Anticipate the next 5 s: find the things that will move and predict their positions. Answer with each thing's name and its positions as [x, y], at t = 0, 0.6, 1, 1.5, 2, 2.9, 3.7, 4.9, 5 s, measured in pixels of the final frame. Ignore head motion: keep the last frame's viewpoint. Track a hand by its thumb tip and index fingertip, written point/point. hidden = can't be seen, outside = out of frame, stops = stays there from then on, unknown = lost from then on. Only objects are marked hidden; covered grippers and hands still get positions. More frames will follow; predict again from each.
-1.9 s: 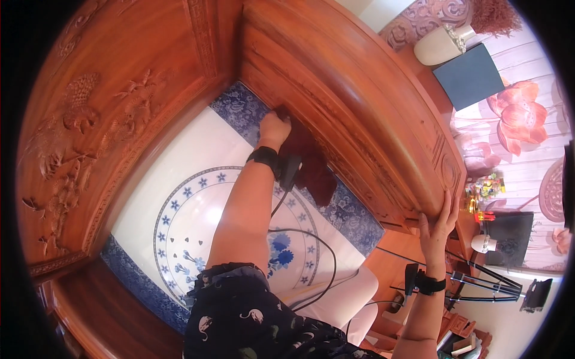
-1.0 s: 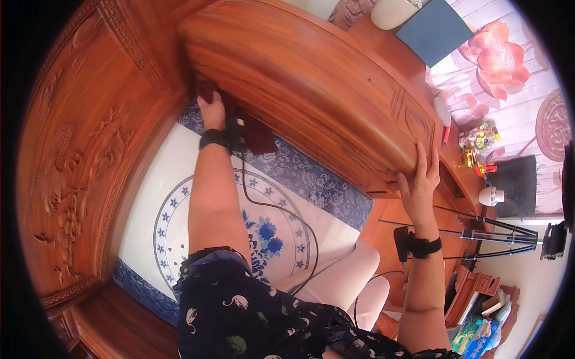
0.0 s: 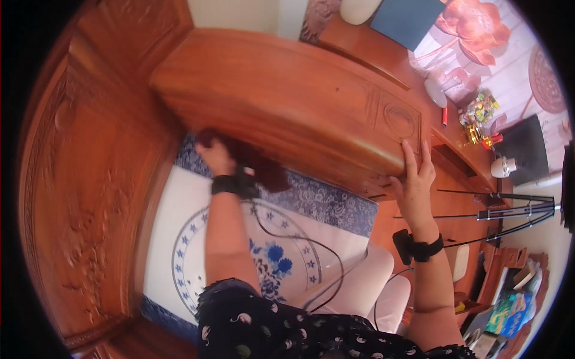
dark maroon cleaning cloth: [254, 162] [314, 175] [388, 219] [449, 233] [452, 260] [432, 59] [206, 37] [213, 38] [204, 35]
left hand: [213, 140]/[203, 137] [336, 178]/[324, 169] [383, 204]/[396, 205] [452, 208]/[447, 197] [429, 287]/[417, 259] [325, 348]/[269, 317] outside outside outside
right hand: [395, 179]/[402, 144] [388, 178]/[400, 144] [423, 205]/[425, 178] [471, 236]/[439, 218] [473, 225]/[450, 208] outside [198, 59]/[195, 59] [208, 34]/[207, 30] [205, 39]/[203, 33]

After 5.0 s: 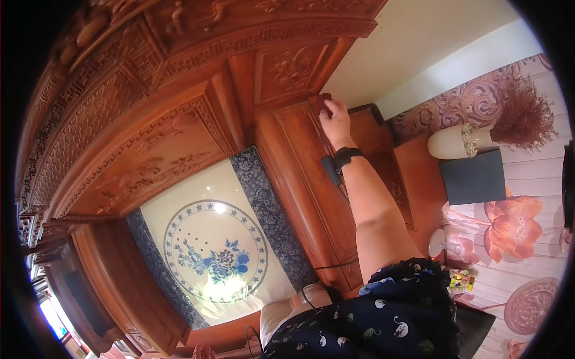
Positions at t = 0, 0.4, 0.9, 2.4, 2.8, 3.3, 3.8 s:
dark maroon cleaning cloth: [325, 106] [320, 101] [311, 113] [317, 107] [316, 107] [319, 109] [322, 103]
right hand: [323, 111]/[325, 103] [314, 102]/[316, 103] [270, 126]/[266, 122] [292, 115]/[282, 111] [295, 114]/[283, 112] [293, 120]/[283, 117] [297, 117]/[292, 116]

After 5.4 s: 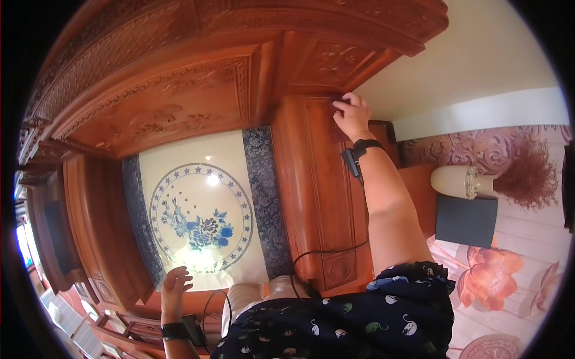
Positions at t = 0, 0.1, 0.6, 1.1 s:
left hand: [182, 275]/[184, 270] [180, 280]/[182, 274] [187, 281]/[190, 275] [174, 299]/[176, 293]
right hand: [337, 112]/[336, 100] [334, 114]/[336, 100] [308, 118]/[300, 106] [344, 127]/[345, 113]

